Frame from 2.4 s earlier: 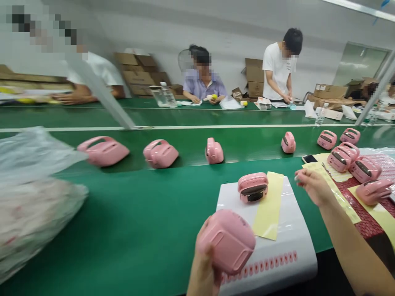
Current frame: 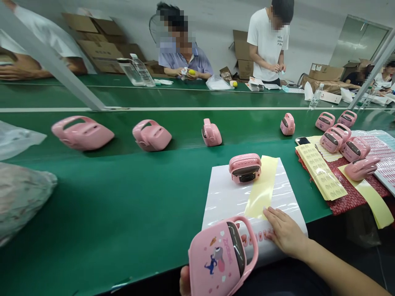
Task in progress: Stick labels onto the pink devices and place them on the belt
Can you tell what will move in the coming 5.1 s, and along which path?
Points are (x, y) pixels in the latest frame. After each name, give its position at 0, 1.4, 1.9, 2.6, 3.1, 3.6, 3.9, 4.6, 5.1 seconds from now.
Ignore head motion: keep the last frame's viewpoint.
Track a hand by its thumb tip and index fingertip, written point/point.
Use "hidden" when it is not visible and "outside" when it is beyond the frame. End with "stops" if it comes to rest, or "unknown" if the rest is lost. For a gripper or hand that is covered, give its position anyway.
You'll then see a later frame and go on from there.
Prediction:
pink toy speaker with handle: (219, 259) (223, 234) (220, 258) (222, 255) (232, 227) stops
white sheet of pink stickers: (252, 206) (252, 205) (251, 208) (252, 204) (255, 214) stops
left hand: (178, 266)/(192, 250) (199, 232)/(205, 216) (187, 260)/(208, 231) (189, 258)/(213, 227) (205, 231)/(225, 208) (210, 231)/(232, 210) (213, 233)/(231, 211) (213, 228)/(230, 213) (213, 229)/(230, 209)
right hand: (267, 233)/(260, 211) (271, 242)/(270, 204) (288, 240)/(281, 213) (294, 241)/(283, 234) (258, 218)/(268, 196) (252, 217)/(263, 195) (253, 218)/(259, 199) (251, 216)/(259, 193) (254, 215)/(260, 197)

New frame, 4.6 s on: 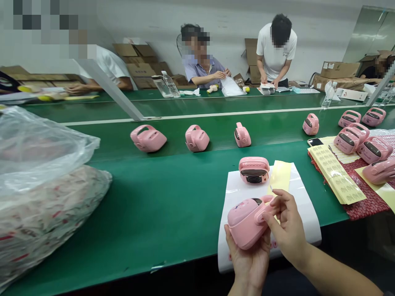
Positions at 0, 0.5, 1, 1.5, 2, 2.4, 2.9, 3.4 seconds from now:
pink toy speaker with handle: (249, 223) (250, 222) (251, 222) (259, 227) (231, 223) (233, 221) (256, 237) (261, 241)
white sheet of pink stickers: (269, 212) (269, 212) (269, 212) (269, 212) (267, 208) (267, 206) stops
left hand: (231, 222)/(246, 209) (231, 223)/(246, 206) (236, 221)/(252, 206) (242, 223)/(255, 209) (218, 223)/(233, 200) (215, 224)/(232, 202) (255, 269)/(240, 214) (261, 265)/(255, 216)
right hand: (265, 213)/(272, 192) (268, 212)/(273, 196) (263, 212)/(274, 189) (269, 221)/(275, 189) (302, 240)/(293, 229) (302, 245)/(293, 241) (281, 216)/(277, 190) (267, 230)/(256, 205)

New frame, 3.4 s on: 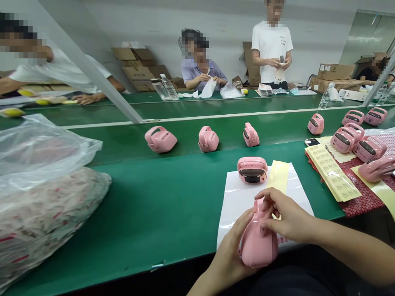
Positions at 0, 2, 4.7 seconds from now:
pink toy speaker with handle: (259, 238) (276, 123) (294, 125)
left hand: (259, 261)/(253, 214) (226, 175)/(228, 178) unknown
right hand: (264, 226)/(254, 202) (269, 124)/(272, 121) (305, 139)/(306, 147)

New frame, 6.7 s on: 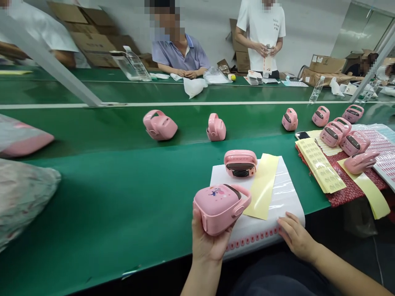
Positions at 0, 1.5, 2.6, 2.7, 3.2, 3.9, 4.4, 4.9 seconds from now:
pink toy speaker with handle: (219, 207) (222, 198) (215, 199) (215, 201) (214, 227) (218, 223) (220, 216) (226, 210)
left hand: (195, 207)/(209, 191) (207, 197)/(216, 184) (189, 202)/(203, 187) (188, 205)/(204, 187) (202, 220)/(222, 196) (187, 233)/(215, 200) (194, 225)/(216, 195) (199, 217)/(219, 192)
right hand: (284, 232)/(277, 223) (261, 230)/(253, 217) (267, 208)/(270, 204) (270, 207)/(274, 206) (258, 217)/(264, 215) (262, 196)/(262, 198) (262, 198)/(259, 201) (285, 230)/(279, 211)

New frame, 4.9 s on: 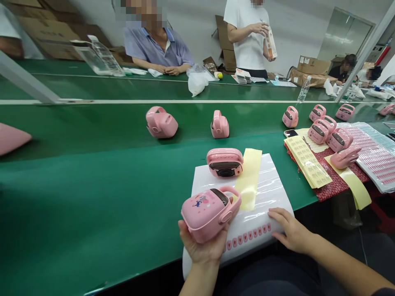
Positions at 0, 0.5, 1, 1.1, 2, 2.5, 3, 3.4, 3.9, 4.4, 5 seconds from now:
pink toy speaker with handle: (209, 213) (210, 213) (217, 219) (217, 219) (221, 218) (225, 218) (207, 220) (197, 217) (239, 232) (242, 233) (244, 236)
white sheet of pink stickers: (241, 206) (241, 206) (240, 209) (240, 209) (240, 209) (240, 209) (240, 209) (243, 200) (240, 198) stops
left hand: (178, 222)/(202, 194) (179, 223)/(200, 197) (193, 230)/(213, 206) (192, 230)/(212, 206) (197, 226)/(215, 201) (205, 225)/(217, 201) (186, 228)/(201, 202) (167, 233)/(193, 201) (217, 249)/(210, 212) (238, 260)/(232, 218) (240, 259)/(237, 223)
right hand: (273, 228)/(266, 210) (271, 223)/(271, 208) (233, 215)/(250, 189) (235, 215)/(250, 190) (240, 211)/(240, 202) (247, 205)/(252, 185) (265, 215)/(267, 197) (269, 235)/(258, 236) (250, 216)/(250, 183) (245, 222)/(243, 193) (256, 231)/(250, 221)

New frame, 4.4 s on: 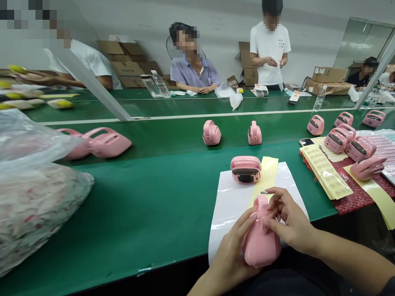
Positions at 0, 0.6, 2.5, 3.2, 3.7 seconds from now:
pink toy speaker with handle: (261, 236) (262, 239) (282, 126) stops
pink toy speaker with handle: (254, 134) (254, 134) (258, 132) (240, 206) (217, 209)
right hand: (265, 223)/(263, 196) (275, 233)/(271, 220) (262, 125)/(264, 113) (263, 184)/(266, 171) (313, 142)/(315, 144)

